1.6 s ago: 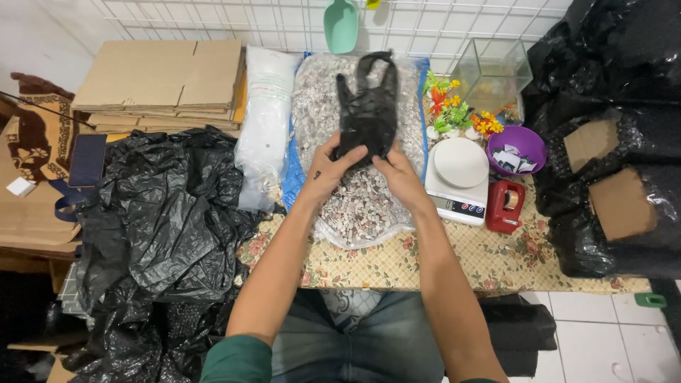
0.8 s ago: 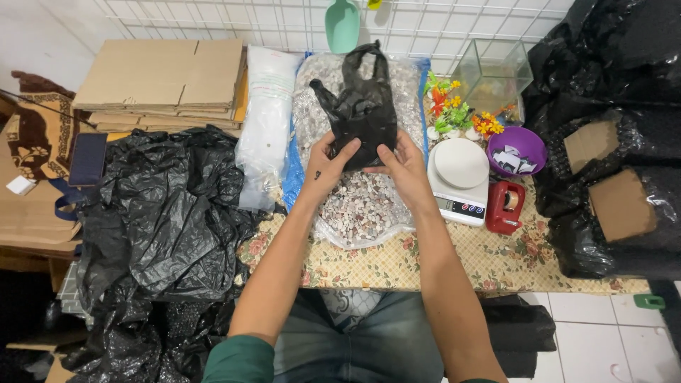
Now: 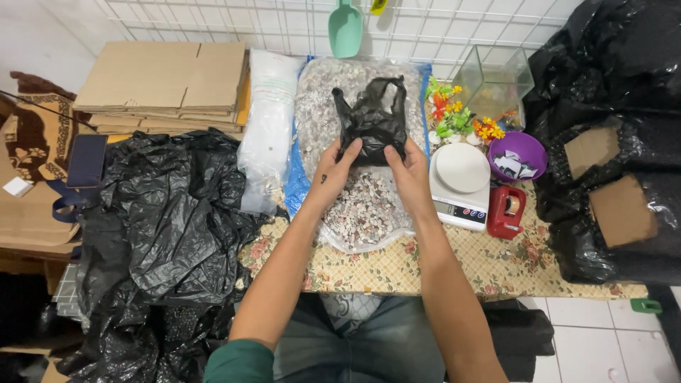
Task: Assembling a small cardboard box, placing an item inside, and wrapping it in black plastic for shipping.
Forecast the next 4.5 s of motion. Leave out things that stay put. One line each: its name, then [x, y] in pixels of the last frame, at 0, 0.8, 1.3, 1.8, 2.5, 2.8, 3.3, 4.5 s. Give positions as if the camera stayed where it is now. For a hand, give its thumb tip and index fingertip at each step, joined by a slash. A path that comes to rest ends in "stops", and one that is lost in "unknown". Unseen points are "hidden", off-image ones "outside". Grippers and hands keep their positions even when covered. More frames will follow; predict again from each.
small black plastic bag package: [372, 132] [369, 134] [369, 140] [371, 144] [368, 156] [366, 158] [372, 167] [426, 166]
left hand: [365, 136]/[369, 135] [364, 136]/[356, 125] [367, 144]/[364, 132] [365, 144]/[368, 145] [365, 158]/[370, 144] [361, 162]/[366, 137] [368, 168]/[377, 160] [426, 178]/[419, 145]
right hand: [385, 144]/[382, 133] [385, 145]/[382, 133] [383, 149]/[380, 138] [386, 144]/[382, 131] [377, 150]/[382, 142] [371, 162]/[379, 154] [375, 168]/[373, 141] [441, 182]/[445, 170]

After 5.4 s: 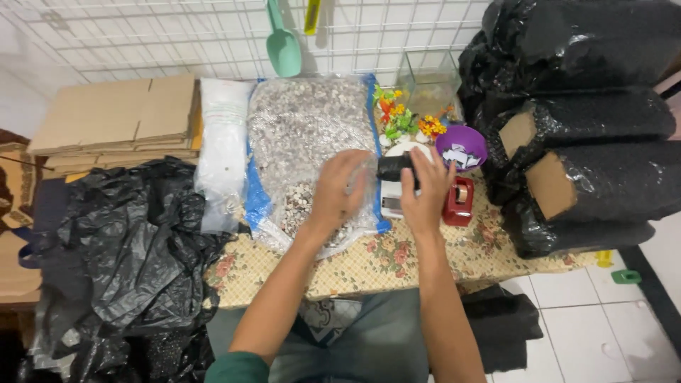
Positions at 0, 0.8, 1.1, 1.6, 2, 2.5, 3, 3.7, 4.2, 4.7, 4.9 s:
small black plastic bag package: [396, 168] [416, 172] stops
small brown cardboard box: [117, 114] [117, 114] [117, 114] [138, 115] [143, 115] [206, 110] [290, 114] [322, 130] [314, 133] [303, 136] [312, 136]
left hand: [367, 168]/[374, 152] [186, 178]/[170, 164] [184, 181]/[166, 164] [179, 177]/[171, 163] [177, 178]/[174, 167] [177, 176]/[169, 164] [198, 166]/[193, 144] [248, 147]/[210, 126] [249, 151]/[204, 125] [230, 160]/[196, 130] [248, 168]/[200, 127]
right hand: [403, 168]/[408, 151] [165, 151]/[152, 139] [178, 153]/[153, 131] [191, 134]/[188, 127] [193, 138]/[190, 130] [275, 116]/[279, 95] [357, 136]/[372, 109] [368, 121]/[398, 104] [378, 127]/[379, 107] [375, 138]/[374, 106] [392, 139]/[398, 107]

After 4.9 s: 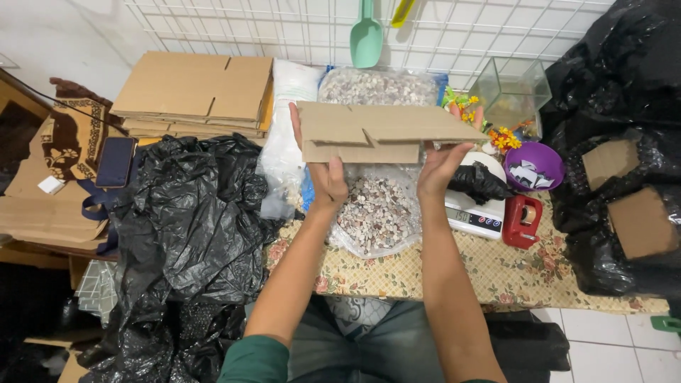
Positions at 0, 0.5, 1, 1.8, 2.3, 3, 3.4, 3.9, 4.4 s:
small brown cardboard box: [383, 130] [372, 124] [383, 111] [378, 121] [399, 121] [377, 119] [375, 113] [391, 118] [378, 116]
left hand: [332, 156]/[289, 108] [306, 130]/[290, 125] [334, 124]/[331, 115] [321, 166]/[309, 105] [393, 186]/[371, 123] [356, 135]/[313, 106] [348, 140]/[322, 119] [361, 138]/[352, 117] [325, 136]/[312, 108]
right hand: [476, 146]/[483, 111] [429, 133]/[467, 108] [421, 133]/[455, 104] [440, 131]/[439, 105] [446, 131]/[461, 112] [407, 132]/[434, 106] [405, 140]/[445, 109] [439, 126]/[459, 104] [424, 152]/[452, 102]

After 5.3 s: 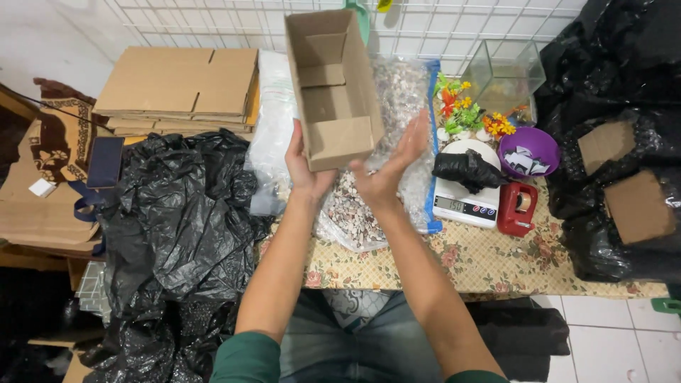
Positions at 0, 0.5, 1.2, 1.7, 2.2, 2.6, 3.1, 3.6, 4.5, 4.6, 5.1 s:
small brown cardboard box: [333, 90] [348, 94] [344, 133] [331, 130] [343, 97] [352, 96] [362, 98] [392, 97] [394, 98] [390, 98] [372, 101]
left hand: [297, 121]/[322, 109] [311, 115]/[307, 97] [289, 113]/[297, 121] [297, 121]/[284, 109] [345, 135]/[312, 97] [323, 131]/[329, 104] [369, 151]/[363, 134] [375, 165]/[379, 155] [375, 163]/[375, 157] [373, 154]/[380, 137] [373, 147]/[363, 124]
right hand: [344, 166]/[419, 127] [378, 146]/[377, 134] [369, 156]/[372, 117] [356, 158]/[364, 119] [366, 137]/[384, 94] [394, 135]/[386, 99] [407, 124]/[407, 106] [436, 119]/[407, 100] [412, 115]/[411, 99] [408, 114]/[414, 98] [373, 135]/[414, 87]

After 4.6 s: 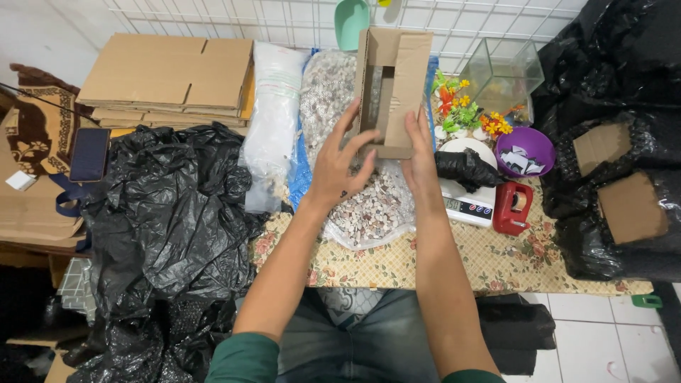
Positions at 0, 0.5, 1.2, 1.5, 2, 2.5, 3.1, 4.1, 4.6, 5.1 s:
small brown cardboard box: [392, 94] [374, 96] [384, 133] [381, 136] [375, 132] [376, 125] [374, 127] [378, 128] [377, 126] [371, 127]
left hand: [373, 151]/[381, 134] [374, 144]/[364, 120] [388, 162]/[345, 93] [387, 161]/[344, 92] [391, 154]/[339, 87] [387, 134]/[357, 63] [373, 109]/[378, 54] [364, 109]/[382, 62] [358, 110]/[388, 43] [353, 116]/[378, 36]
right hand: [410, 111]/[414, 95] [375, 132]/[416, 83] [391, 130]/[433, 78] [394, 127]/[413, 83] [373, 120]/[381, 69] [371, 107]/[381, 62] [373, 101]/[378, 65] [386, 63]/[379, 59] [387, 67]/[391, 53] [387, 64]/[394, 61]

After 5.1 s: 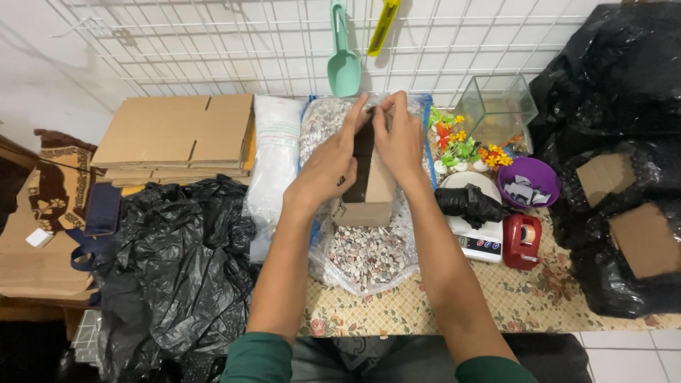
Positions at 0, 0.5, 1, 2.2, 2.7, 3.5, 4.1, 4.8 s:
small brown cardboard box: [365, 172] [371, 170] [375, 164] [374, 166] [366, 163] [374, 112] [374, 148] [375, 153]
left hand: [346, 165]/[363, 92] [386, 224]/[382, 122] [383, 198]/[382, 122] [395, 189]/[373, 131] [350, 112]/[347, 104] [335, 95]/[311, 81] [335, 179]/[318, 135] [311, 167]/[332, 154]
right hand: [377, 111]/[383, 108] [374, 110]/[377, 111] [375, 108]/[379, 106] [370, 118]/[366, 117] [370, 129]/[390, 129] [423, 161]/[439, 134] [445, 158]/[431, 138] [453, 158]/[434, 136]

